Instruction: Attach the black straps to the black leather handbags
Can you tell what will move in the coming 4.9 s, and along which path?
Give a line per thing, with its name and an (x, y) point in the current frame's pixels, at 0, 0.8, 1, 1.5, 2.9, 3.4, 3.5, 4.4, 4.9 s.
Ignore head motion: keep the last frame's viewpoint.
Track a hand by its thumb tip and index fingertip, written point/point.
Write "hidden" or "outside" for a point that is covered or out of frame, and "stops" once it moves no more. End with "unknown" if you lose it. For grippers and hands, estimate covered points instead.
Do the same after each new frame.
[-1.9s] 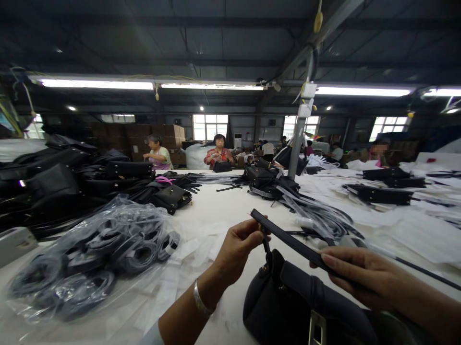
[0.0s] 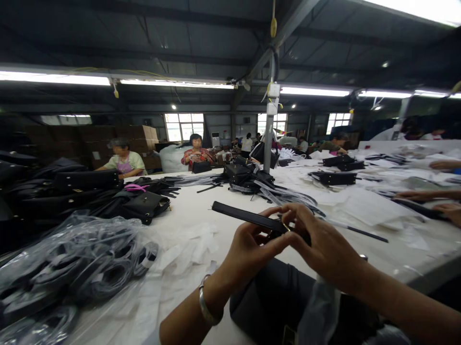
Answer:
black leather handbag: (277, 305) (298, 312) (306, 310) (309, 312) (304, 316) (303, 317) (297, 315) (295, 312) (304, 310)
black strap with plastic sleeve: (303, 238) (305, 234) (313, 242) (311, 244) (308, 247) (307, 249) (305, 244) (292, 252) (299, 258)
left hand: (292, 239)/(284, 209) (303, 250)/(301, 262) (307, 257)/(302, 268) (307, 263)/(302, 272) (303, 248)/(306, 261) (304, 253)/(309, 257) (305, 267)/(302, 239) (289, 259)/(282, 244) (306, 271)/(298, 251)
right hand: (279, 226)/(278, 212) (361, 168)/(340, 181) (392, 170)/(367, 182) (306, 238)/(300, 243) (327, 230)/(318, 230) (317, 233)/(310, 228) (349, 209)/(341, 204) (331, 240)/(358, 252) (300, 244)/(328, 264)

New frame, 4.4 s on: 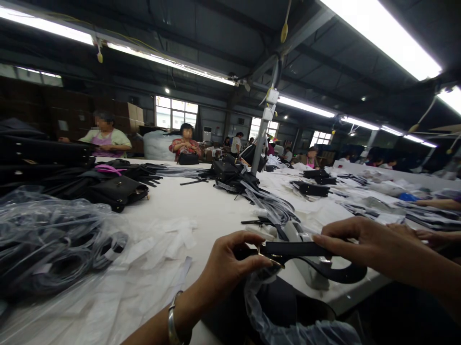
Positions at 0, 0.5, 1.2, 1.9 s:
black leather handbag: (270, 314) (279, 312) (267, 297) (253, 261)
black strap with plastic sleeve: (274, 254) (280, 261) (271, 258) (266, 224)
left hand: (271, 261)/(266, 245) (286, 273)/(280, 253) (206, 245)/(200, 245) (223, 249)/(227, 249)
right hand: (312, 245)/(334, 258) (283, 247)/(306, 268) (278, 263)/(280, 251) (257, 207)/(252, 201)

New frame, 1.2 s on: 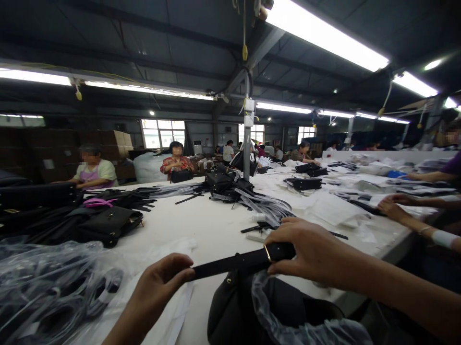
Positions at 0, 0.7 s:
black leather handbag: (263, 311) (246, 275)
black strap with plastic sleeve: (263, 268) (255, 233)
left hand: (198, 268)/(194, 268) (217, 267)/(222, 267)
right hand: (269, 272)/(270, 259) (243, 218)/(240, 212)

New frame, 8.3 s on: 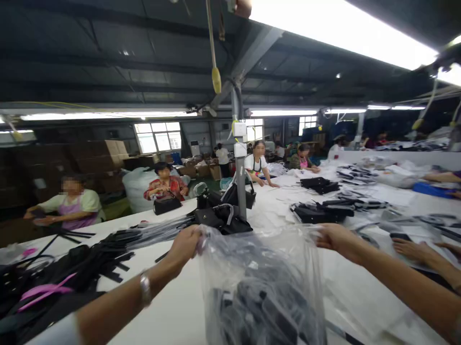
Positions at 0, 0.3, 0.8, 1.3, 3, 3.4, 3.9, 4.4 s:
large clear plastic bag: (261, 292) (250, 240) (242, 205) (242, 205) (242, 205) (242, 205) (242, 205) hidden

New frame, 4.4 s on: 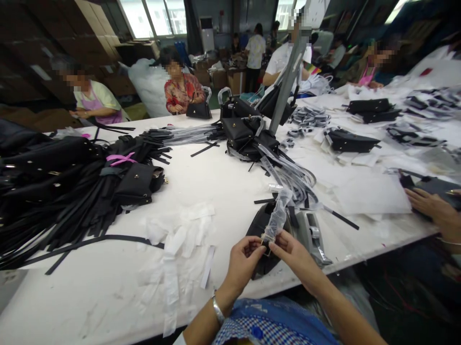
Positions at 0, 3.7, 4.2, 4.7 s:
black leather handbag: (268, 240) hidden (274, 216) (266, 235)
black strap with plastic sleeve: (276, 220) hidden (295, 207) (276, 228)

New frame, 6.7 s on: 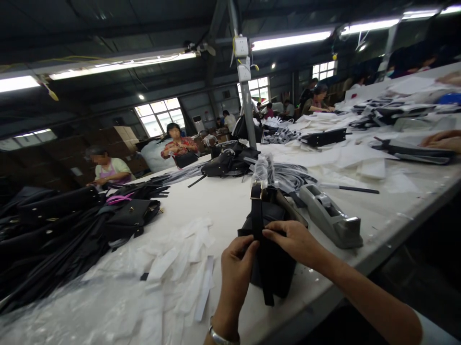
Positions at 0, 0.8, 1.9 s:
left hand: (257, 242)/(259, 239) (257, 248)/(258, 246) (243, 254)/(246, 249)
right hand: (263, 231)/(259, 235) (264, 243)/(261, 235) (304, 281)/(296, 261)

